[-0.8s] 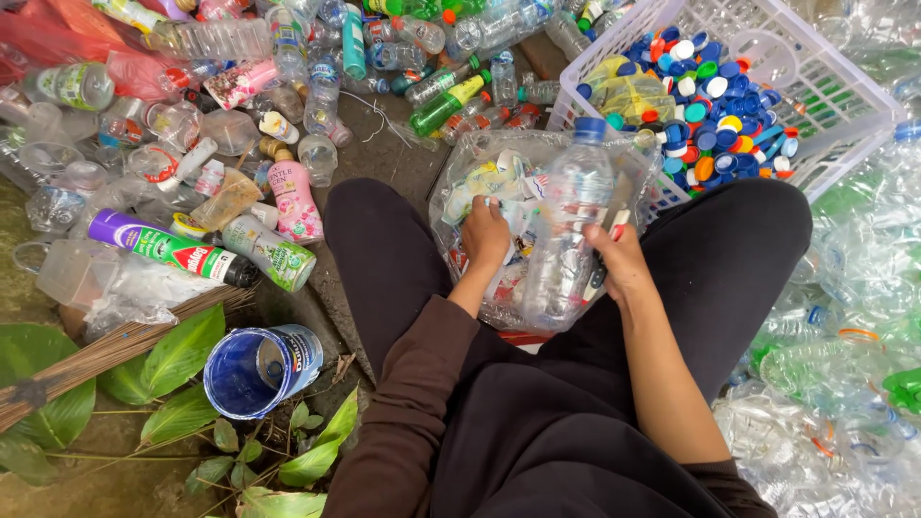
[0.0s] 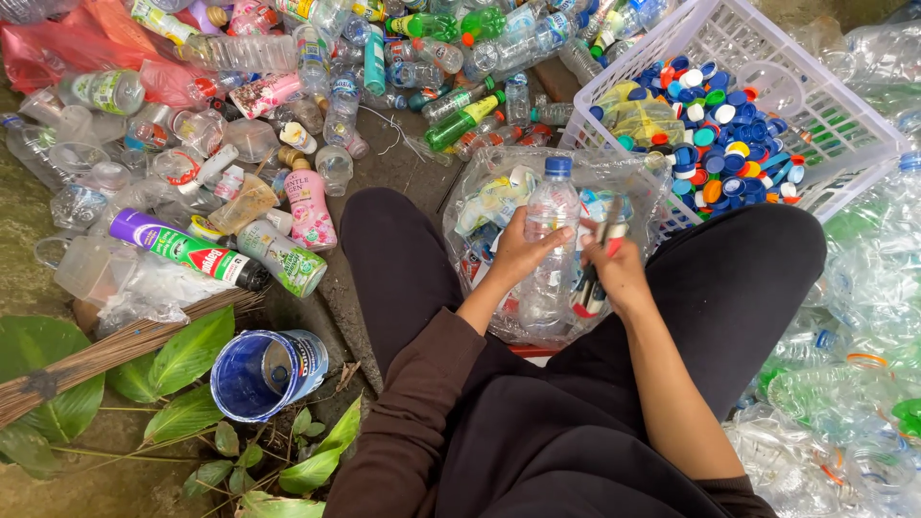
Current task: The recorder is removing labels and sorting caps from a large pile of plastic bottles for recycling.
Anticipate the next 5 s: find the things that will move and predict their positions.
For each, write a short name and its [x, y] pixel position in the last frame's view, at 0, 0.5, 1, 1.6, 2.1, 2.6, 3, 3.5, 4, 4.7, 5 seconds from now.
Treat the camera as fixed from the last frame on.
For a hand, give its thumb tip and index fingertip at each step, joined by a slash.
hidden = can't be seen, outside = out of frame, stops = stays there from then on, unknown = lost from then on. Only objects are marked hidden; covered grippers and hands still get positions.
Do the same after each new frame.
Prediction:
clear unlabeled plastic bottle: [548, 248] [563, 252] [567, 286] [560, 242] [556, 246] [554, 250] [546, 228] [544, 172] [554, 174] [549, 209] [556, 237]
red, white and black utility knife: [600, 262] [618, 164] [656, 192] [688, 195] [612, 229] [607, 225] [594, 242] [591, 250] [597, 243] [613, 244] [605, 239]
blue bottle cap: [558, 167] [581, 176] [610, 188] [693, 146] hidden hidden hidden hidden hidden hidden hidden
left hand: [572, 233]/[546, 210] [591, 265]/[561, 213] [564, 253]/[601, 240] [571, 237]/[560, 202] [567, 223]/[553, 205] [562, 222]/[544, 191] [554, 204]/[532, 183] [527, 199]/[533, 207] [577, 234]/[544, 198] [540, 201]/[533, 189] [555, 217]/[539, 195]
right hand: [582, 238]/[578, 232] [591, 189]/[618, 194] [623, 195]/[607, 171] [718, 137]/[699, 155] [570, 230]/[582, 211] [568, 230]/[587, 228] [559, 252]/[574, 252] [555, 263]/[571, 256] [571, 231]/[579, 244] [569, 242]/[570, 231] [572, 238]/[583, 235]

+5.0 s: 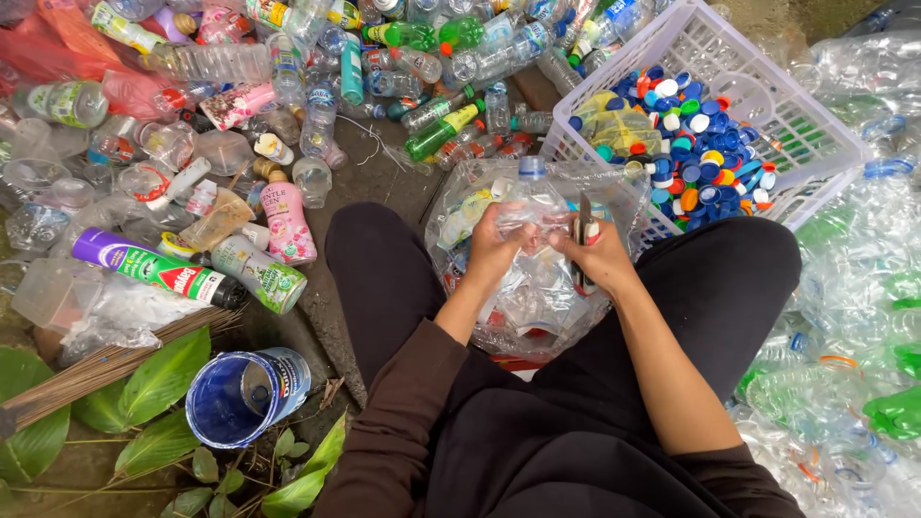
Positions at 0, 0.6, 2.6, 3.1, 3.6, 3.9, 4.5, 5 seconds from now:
clear unlabeled plastic bottle: [535, 245] [532, 273] hidden hidden hidden hidden hidden hidden
red, white and black utility knife: [583, 245] [568, 237] hidden [733, 180] [743, 167] [736, 162] [664, 142] [660, 154]
clear bottle with blue Aqua label: [511, 55] [511, 55] [511, 55] [511, 55] [528, 59] [539, 79] [533, 171] [536, 177]
blue Aqua bottle cap: hidden hidden hidden hidden [579, 6] [589, 21] [638, 121] [635, 129]
left hand: [532, 226]/[516, 204] [546, 232]/[524, 234] [446, 89]/[439, 94] [497, 77]/[500, 41] [512, 80]/[500, 55] [537, 87]/[515, 65] [504, 207]/[483, 156] [474, 180]/[484, 186]
right hand: [550, 245]/[561, 242] [533, 256]/[546, 248] unknown

